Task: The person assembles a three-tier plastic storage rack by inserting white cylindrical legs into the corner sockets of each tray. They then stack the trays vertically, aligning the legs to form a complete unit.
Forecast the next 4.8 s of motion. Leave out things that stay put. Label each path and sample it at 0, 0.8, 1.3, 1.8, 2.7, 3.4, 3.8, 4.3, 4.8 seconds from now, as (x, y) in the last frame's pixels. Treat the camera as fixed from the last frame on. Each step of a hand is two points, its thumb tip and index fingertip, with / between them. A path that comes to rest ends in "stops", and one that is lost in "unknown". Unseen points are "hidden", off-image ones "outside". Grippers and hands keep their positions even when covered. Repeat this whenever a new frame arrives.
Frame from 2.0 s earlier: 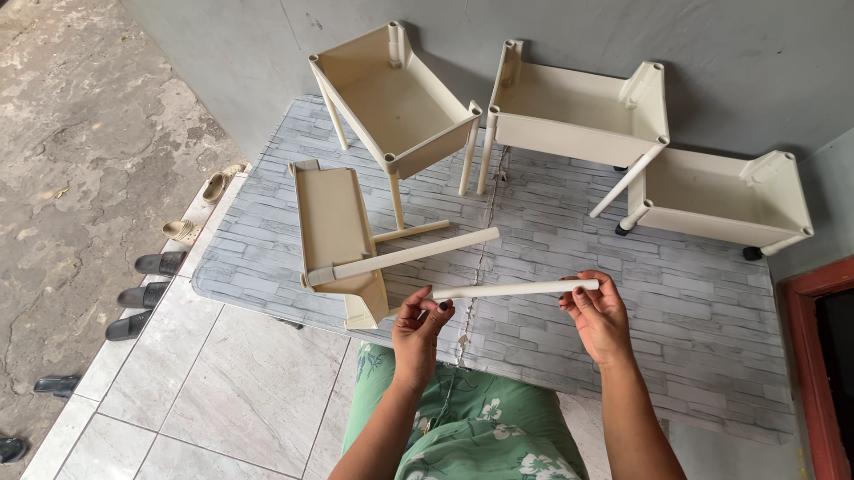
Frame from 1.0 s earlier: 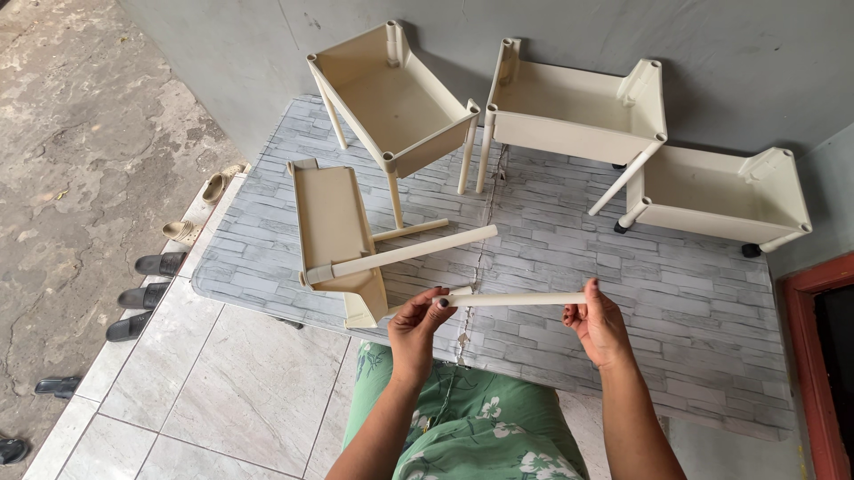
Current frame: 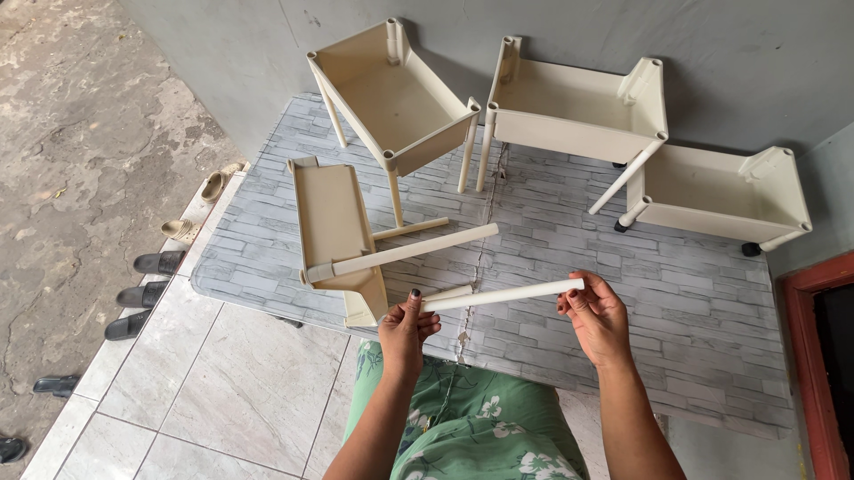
white cylindrical leg: (503, 295) (530, 207) (472, 203) (430, 190) (396, 184) (397, 192) (399, 194) (397, 197) (399, 190)
cream tray with notched side: (336, 239) (336, 239) (348, 228) (343, 258) (351, 276) stops
left hand: (412, 295)/(420, 309) (337, 267)/(338, 251) (317, 194)/(310, 182) (305, 232)/(294, 212) (297, 188)/(311, 205) stops
right hand: (573, 293)/(570, 276) (536, 199)/(524, 187) (437, 208)/(418, 187) (403, 196)/(386, 173) (386, 195)/(365, 179) (401, 199)/(396, 180) (405, 199)/(426, 191) (400, 195)/(422, 205) (407, 197)/(421, 178)

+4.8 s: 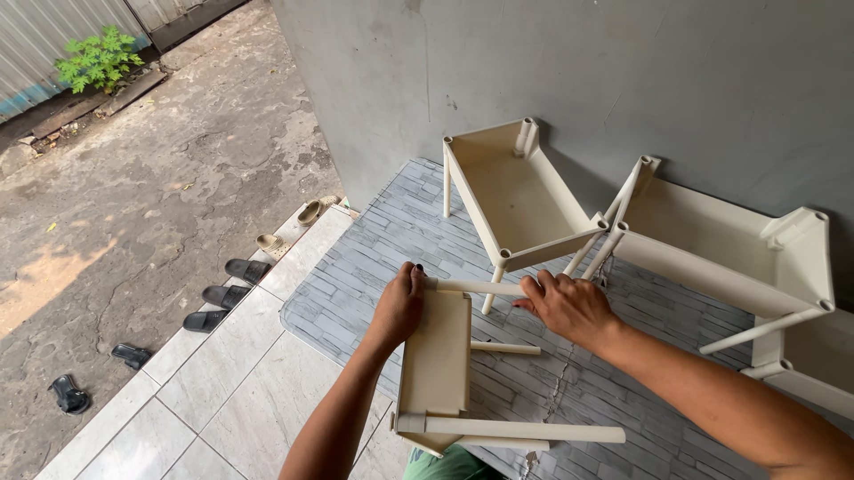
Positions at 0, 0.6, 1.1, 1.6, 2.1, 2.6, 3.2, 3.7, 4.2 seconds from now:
white cylindrical leg: (510, 289) (505, 289) (517, 291) (518, 298) (523, 308) (405, 228) (413, 220) (436, 251) hidden
cream tray with notched side: (435, 357) (435, 359) (434, 354) (433, 374) (435, 388) (337, 334) (306, 295) (326, 267) (365, 252)
left hand: (416, 269)/(419, 279) (418, 270)/(417, 281) (404, 259)/(393, 256) (376, 365)/(405, 366) (406, 367)/(416, 382) (289, 306)/(315, 318) (349, 266)/(344, 290) (403, 259)/(394, 281) (478, 266)/(442, 258)
right hand: (518, 300)/(536, 284) (512, 297)/(529, 297) (543, 325)/(534, 295) (547, 445)/(545, 402) (530, 429)/(559, 418) (510, 338)/(506, 304) (484, 327)/(480, 309) (555, 336)/(546, 322) (569, 357)/(562, 347)

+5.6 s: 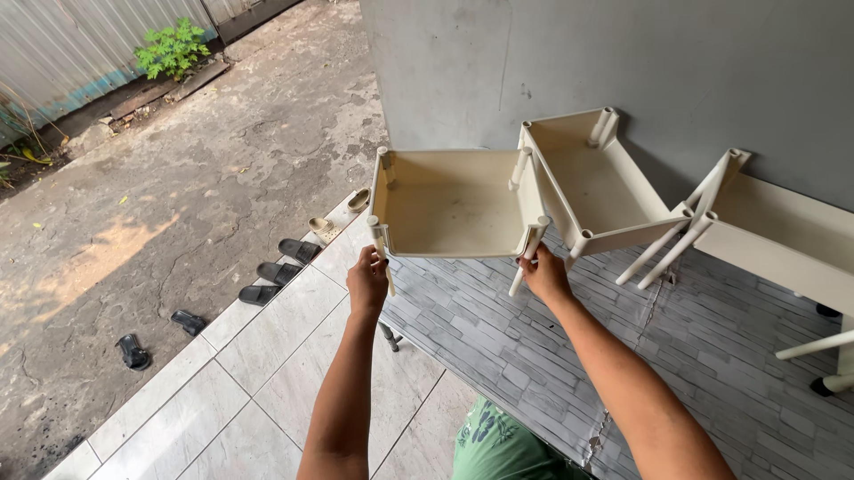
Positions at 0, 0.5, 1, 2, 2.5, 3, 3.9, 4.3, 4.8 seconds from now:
cream tray with black wheels: (845, 363) (845, 363) (845, 363) outside outside (809, 458) (654, 365) (627, 361) (591, 363)
left hand: (382, 261)/(378, 251) (393, 275)/(370, 258) (545, 340)/(542, 335) (651, 380)/(646, 354) (654, 409)/(650, 381) (621, 410)/(606, 386) (565, 376)/(550, 350) (528, 368)/(527, 346) (491, 362)/(490, 340)
right hand: (516, 258)/(521, 253) (523, 270)/(526, 255) (654, 354)/(648, 343) (829, 393)/outside outside (660, 479)/outside (761, 409)/(781, 390) (716, 413)/(728, 395) (685, 422)/(687, 404)

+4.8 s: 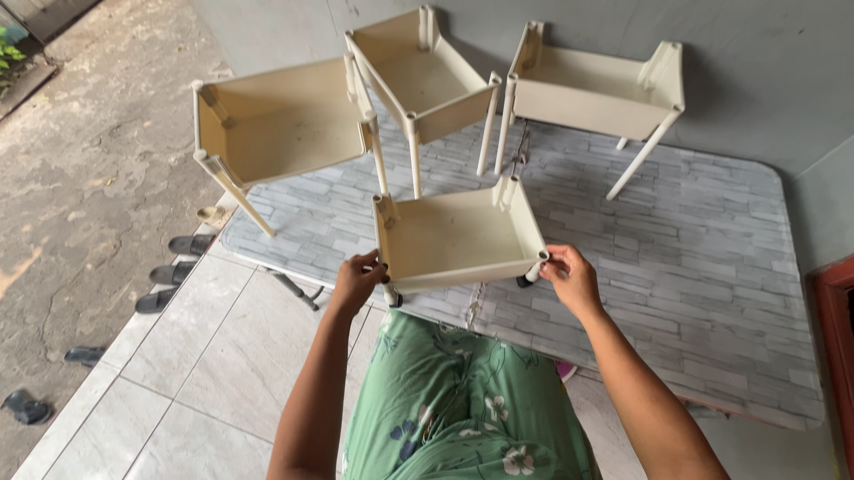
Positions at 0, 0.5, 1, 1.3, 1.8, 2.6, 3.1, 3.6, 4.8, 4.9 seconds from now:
white cylindrical leg: (380, 99) (380, 99) (380, 99) (380, 99) (380, 99) (380, 99) (380, 99) (380, 99) (402, 115) (409, 120)
cream tray with notched side: (283, 124) (283, 124) (283, 124) (283, 124) (283, 124) (283, 124) (283, 124) (283, 124) (319, 103) (327, 104)
cream tray with legs: (422, 75) (422, 75) (422, 75) (422, 75) (422, 75) (422, 75) (433, 75) (451, 69) (486, 6) (491, 5)
cream tray with legs: (595, 87) (595, 87) (595, 87) (604, 81) (673, 120) (677, 139) stops
left hand: (382, 267)/(380, 251) (459, 182)/(446, 155) (518, 113)/(502, 86) (527, 101)/(511, 82) (583, 129)/(573, 113) (422, 158)/(403, 147) (427, 137)/(430, 139) (454, 157)/(441, 150) (322, 152)/(323, 142) (323, 151)/(326, 143)
right hand: (545, 263)/(545, 249) (619, 170)/(631, 158) (650, 156)/(658, 143) (650, 157)/(655, 148) (721, 203)/(725, 197) (639, 141)/(651, 122) (503, 110)/(516, 84) (504, 107)/(516, 84) (526, 66)/(546, 51) (534, 68)/(556, 50)

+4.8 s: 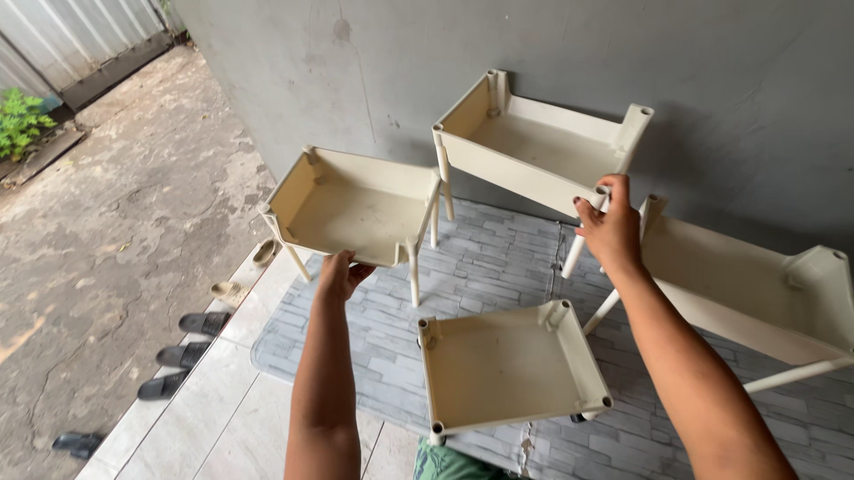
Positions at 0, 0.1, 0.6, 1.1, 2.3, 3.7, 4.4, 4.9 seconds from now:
white cylindrical leg: (435, 221) (441, 225) (451, 224) hidden (446, 267) hidden hidden hidden
cream tray with notched side: (354, 209) (360, 209) (372, 194) (372, 188) (402, 180) (391, 198) stops
cream tray with legs: (540, 147) (547, 148) (559, 148) (562, 156) (600, 191) (532, 273) (532, 276) (530, 261)
left hand: (351, 255)/(352, 243) (352, 253)/(354, 243) (392, 227)/(353, 214) (399, 238)/(391, 229) (448, 231)/(436, 217) (425, 405)/(420, 381) (427, 403)/(426, 378) (433, 398)/(430, 375)
right hand: (577, 199)/(598, 187) (587, 204)/(609, 189) (606, 212)/(631, 197) (624, 230)/(654, 214) (699, 277)/(728, 258) (658, 324)/(674, 298) (663, 338)/(695, 282) (607, 382)/(597, 365)

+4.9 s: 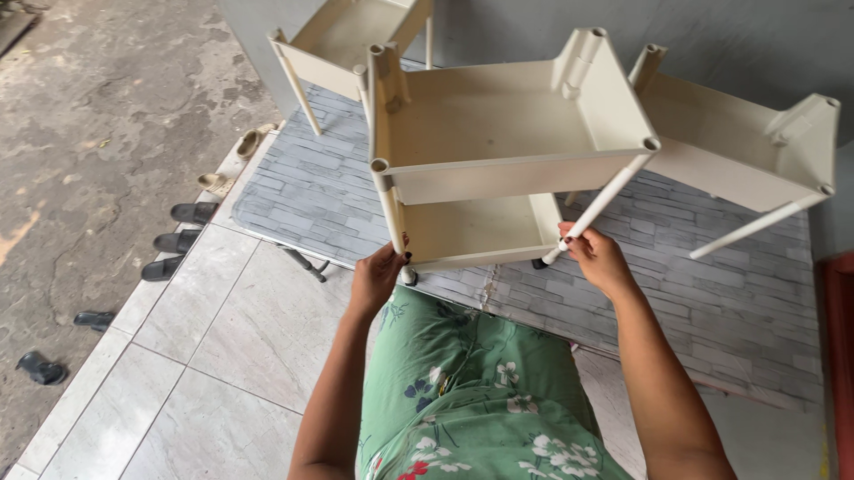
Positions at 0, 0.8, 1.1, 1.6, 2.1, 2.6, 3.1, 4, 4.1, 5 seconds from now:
cream tray with legs: (500, 124) (501, 125) (503, 125) (507, 119) (502, 124) (502, 129) (505, 145) (501, 131) (497, 131) (491, 102)
cream tray with black wheels: (478, 228) (478, 228) (478, 228) (478, 228) (478, 228) (478, 228) (478, 228) (478, 228) (479, 225) (460, 196)
left hand: (407, 255)/(404, 236) (406, 260)/(405, 239) (404, 261)/(405, 243) (395, 263)/(398, 228) (411, 244)/(418, 228) (413, 249)/(421, 246) (424, 239)/(408, 260) (411, 232)/(406, 234) (408, 233)/(399, 230) (398, 178)/(388, 155)
right hand: (568, 241)/(560, 227) (571, 234)/(569, 227) (571, 235)/(569, 226) (571, 233)/(572, 226) (568, 227)/(563, 222) (570, 228)/(566, 226) (565, 212)/(582, 234) (562, 202)/(573, 230) (562, 200)/(571, 228) (497, 255)/(502, 242)

